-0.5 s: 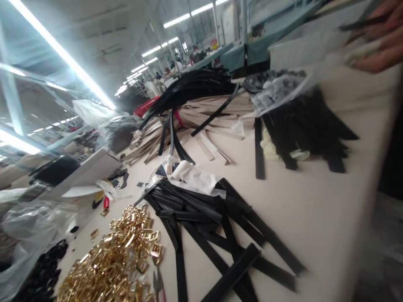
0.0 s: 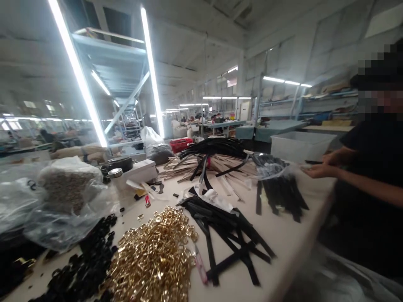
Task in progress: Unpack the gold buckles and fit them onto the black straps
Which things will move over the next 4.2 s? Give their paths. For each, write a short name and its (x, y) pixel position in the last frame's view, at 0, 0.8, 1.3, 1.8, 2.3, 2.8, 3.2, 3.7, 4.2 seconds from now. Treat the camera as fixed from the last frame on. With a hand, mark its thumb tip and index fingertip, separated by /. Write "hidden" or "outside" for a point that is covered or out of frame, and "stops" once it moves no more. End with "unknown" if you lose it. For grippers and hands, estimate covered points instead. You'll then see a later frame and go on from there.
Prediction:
pile of gold buckles: (153, 256) (153, 256) (153, 256) (153, 256) (148, 256) (154, 257) (148, 261) (160, 246) (152, 258)
pile of black loops: (82, 267) (82, 267) (82, 267) (82, 267) (82, 267) (82, 267) (54, 301) outside outside

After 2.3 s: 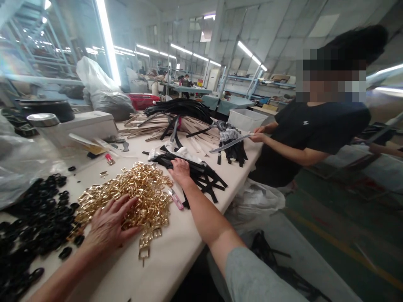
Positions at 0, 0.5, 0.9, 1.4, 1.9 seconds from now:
pile of gold buckles: (127, 201) (137, 200) (130, 203) (139, 192) (135, 200)
pile of black loops: (37, 225) (37, 225) outside outside outside
left hand: (138, 223)/(137, 199) (130, 226)/(125, 200) (25, 272)/(20, 249) (23, 276)/(34, 253) outside
right hand: (170, 170)/(172, 164) (172, 169)/(172, 162) (146, 174)/(143, 170) (72, 227)/(76, 225) (164, 190)/(162, 181)

